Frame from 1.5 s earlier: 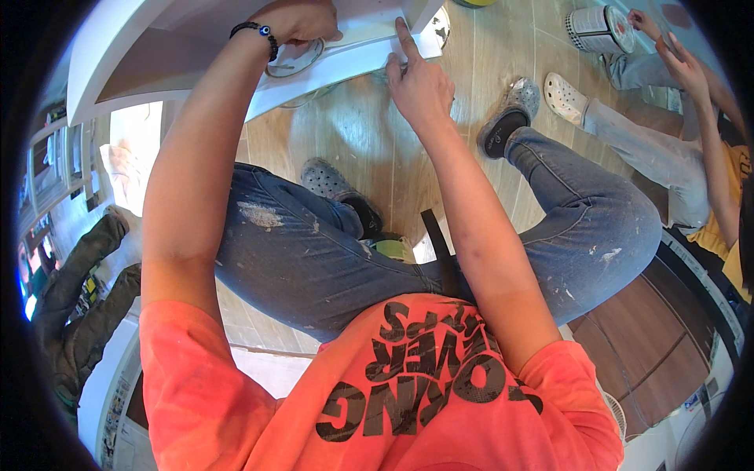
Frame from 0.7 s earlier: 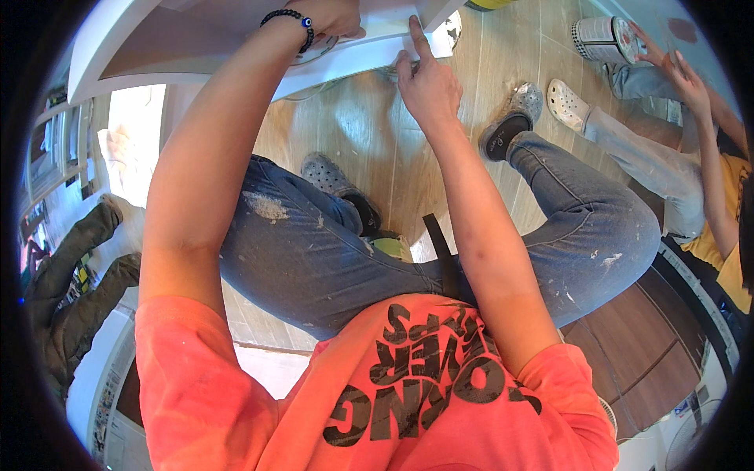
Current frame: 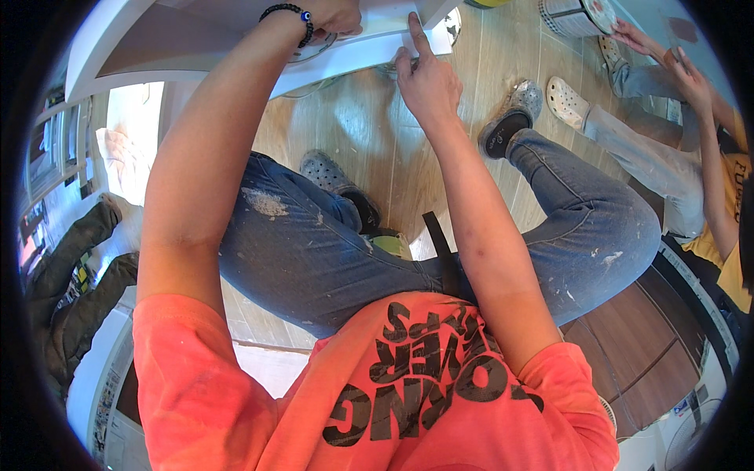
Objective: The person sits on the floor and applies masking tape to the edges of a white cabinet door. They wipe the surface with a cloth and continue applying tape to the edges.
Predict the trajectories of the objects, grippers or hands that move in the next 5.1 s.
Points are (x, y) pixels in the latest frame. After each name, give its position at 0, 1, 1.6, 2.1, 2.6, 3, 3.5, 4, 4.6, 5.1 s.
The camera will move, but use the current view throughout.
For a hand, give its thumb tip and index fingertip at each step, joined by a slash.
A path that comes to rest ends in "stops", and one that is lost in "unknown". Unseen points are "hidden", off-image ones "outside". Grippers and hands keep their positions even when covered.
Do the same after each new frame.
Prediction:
roll of masking tape: (311, 45) (312, 45) (317, 44) (317, 44) (328, 39) (320, 41) (309, 44) (298, 47) hidden hidden
left hand: (348, 29)/(326, 25) (353, 31)/(330, 24) (355, 30)/(332, 27) (350, 31)/(328, 30) (359, 26)/(343, 16) (373, 28)/(348, 16) (324, 25)/(300, 15) (322, 33)/(300, 27) stops
right hand: (402, 55)/(414, 21) (379, 64)/(387, 24) (384, 54)/(409, 10) (369, 70)/(371, 29) (384, 71)/(374, 28) (393, 61)/(379, 22) (397, 63)/(382, 22) (393, 71)/(379, 26) stops

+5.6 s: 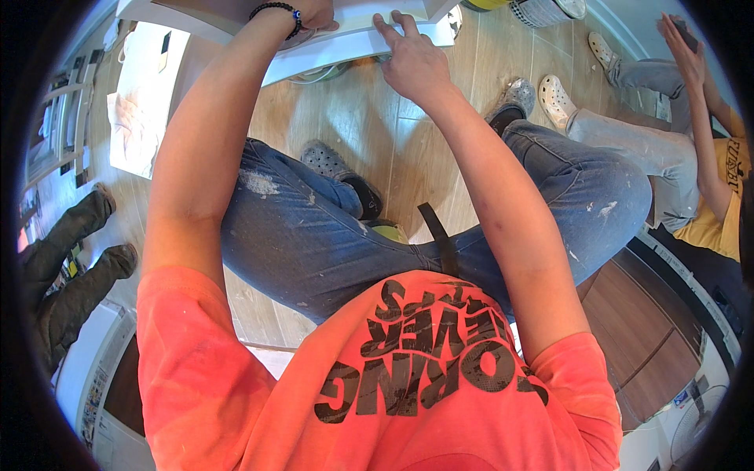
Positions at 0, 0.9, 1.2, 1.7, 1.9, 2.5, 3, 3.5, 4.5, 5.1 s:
roll of masking tape: hidden (304, 40) (331, 20) (319, 20) (312, 25) (300, 22) (280, 32) (261, 36) (307, 1) (287, 33)
left hand: (332, 26)/(302, 22) (324, 28)/(308, 23) (352, 10)/outside (307, 19)/(314, 2) (298, 27)/(310, 1) (312, 52)/(297, 31) (311, 27)/(305, 24) (298, 43)/(284, 46) (319, 28)/(308, 22) (323, 43)/(319, 21)
right hand: (392, 60)/(379, 18) (357, 69)/(341, 27) (371, 61)/(351, 22) (357, 56)/(337, 22) (352, 61)/(328, 32) (348, 57)/(323, 32) (356, 60)/(323, 35) (357, 64)/(322, 33) (360, 60)/(324, 32) (366, 63)/(326, 30)

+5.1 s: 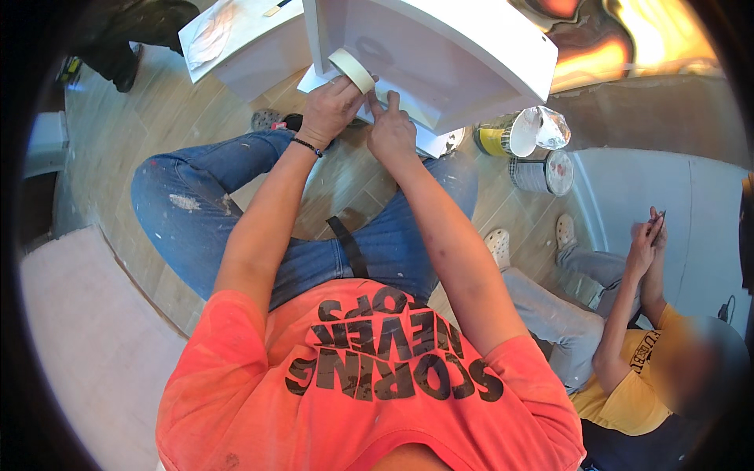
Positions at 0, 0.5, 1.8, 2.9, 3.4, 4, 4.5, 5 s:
roll of masking tape: (351, 69) (352, 64) (335, 76) (326, 75) (331, 98) (329, 104) (344, 105) (281, 58)
left hand: (364, 94)/(374, 78) (354, 91)/(359, 78) (356, 98)/(360, 81) (353, 93)/(352, 75) (337, 107)/(334, 89) (329, 105)/(326, 100) (339, 96)/(337, 96) (254, 27)/(253, 27)
right hand: (377, 131)/(373, 89) (372, 131)/(374, 89) (366, 90)/(362, 86) (367, 82)/(362, 79) (349, 99)/(352, 93) (340, 102)/(343, 97) (350, 99)/(350, 95) (356, 74)/(359, 67)

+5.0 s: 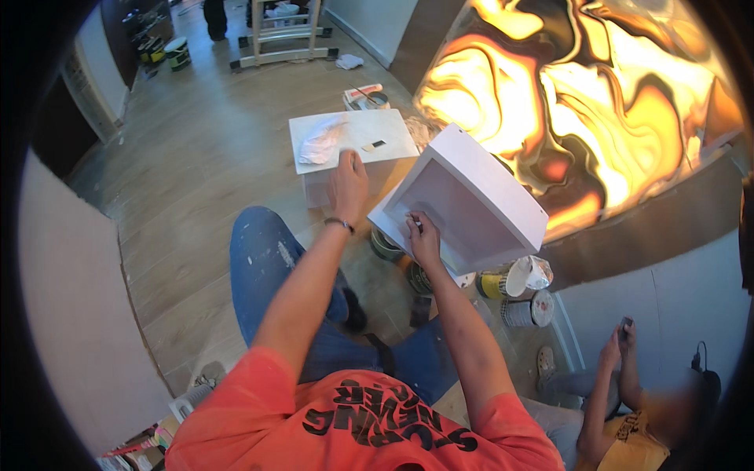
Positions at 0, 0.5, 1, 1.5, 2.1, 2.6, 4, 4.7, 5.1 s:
roll of masking tape: (364, 189) (330, 132) (338, 140) stops
strip of masking tape: hidden hidden (411, 223) (403, 217) (404, 223) (413, 232) (416, 224) (428, 230) (431, 230)
left hand: (358, 157)/(355, 155) (357, 139)/(358, 110) (412, 230)/(407, 222) (409, 221)/(402, 223) (402, 223)/(393, 227) (399, 216)/(396, 213) (413, 225)/(412, 215) (423, 231)/(422, 215) (414, 240)/(417, 227)
right hand: (409, 219)/(411, 214) (414, 217)/(414, 210) (414, 223)/(411, 220) (416, 222)/(406, 215) (428, 234)/(426, 214) (420, 262)/(430, 244) (409, 253)/(421, 236) (417, 238)/(424, 238) (418, 232)/(420, 240)

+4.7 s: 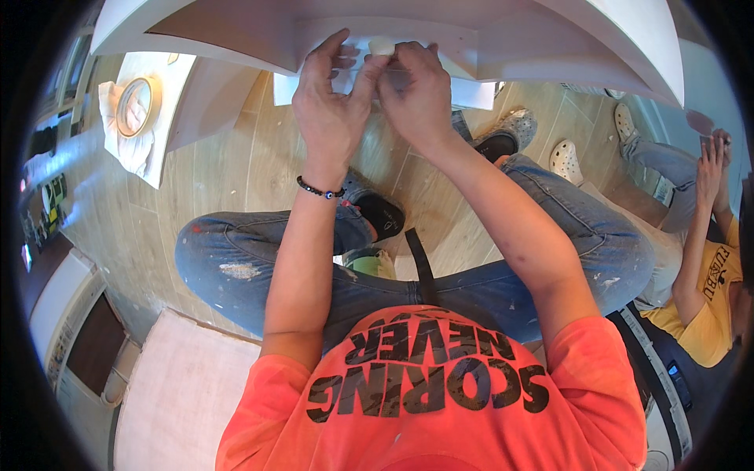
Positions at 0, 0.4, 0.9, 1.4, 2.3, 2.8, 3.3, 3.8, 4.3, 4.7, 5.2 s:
strip of masking tape: (382, 47) (387, 41) (358, 62) (357, 62) (361, 64) (362, 62) (361, 63) (357, 63) stops
left hand: (371, 60)/(348, 36) (371, 74)/(361, 50) (339, 55)/(332, 53) (336, 58)/(328, 54) (321, 72)/(327, 54) (328, 64)/(329, 55) (328, 67)/(332, 55) (328, 71)/(332, 57) (332, 67)/(333, 56) (331, 68)/(334, 56) (329, 73)/(324, 45)
right hand: (374, 70)/(384, 61) (367, 63)/(380, 68) (387, 68)/(389, 60) (389, 73)/(387, 62) (389, 80)/(385, 67) (388, 83)/(384, 71) (388, 84)/(385, 71) (386, 87)/(375, 69) (378, 95)/(362, 71) (377, 97)/(360, 72) (373, 97)/(346, 70)

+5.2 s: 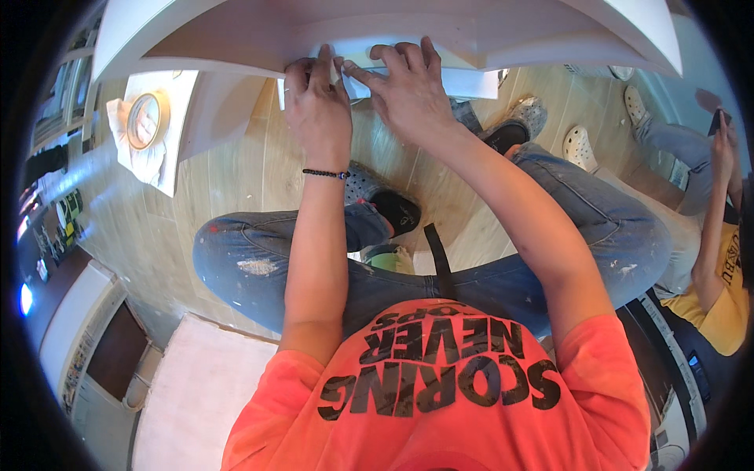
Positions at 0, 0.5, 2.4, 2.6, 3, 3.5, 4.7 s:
strip of masking tape: (358, 57) (331, 71) (315, 73) (317, 64) (324, 69) (350, 60) (350, 60)
left hand: (333, 73)/(324, 47) (319, 82)/(305, 73) (323, 81)/(307, 81) (322, 80)/(309, 75) (320, 84)/(315, 70) (321, 98)/(313, 70) (315, 102)/(290, 65)
right hand: (378, 94)/(349, 69) (381, 81)/(348, 61) (358, 83)/(313, 65) (353, 88)/(312, 62) (356, 90)/(317, 68) (394, 80)/(358, 56) (342, 92)/(334, 67)

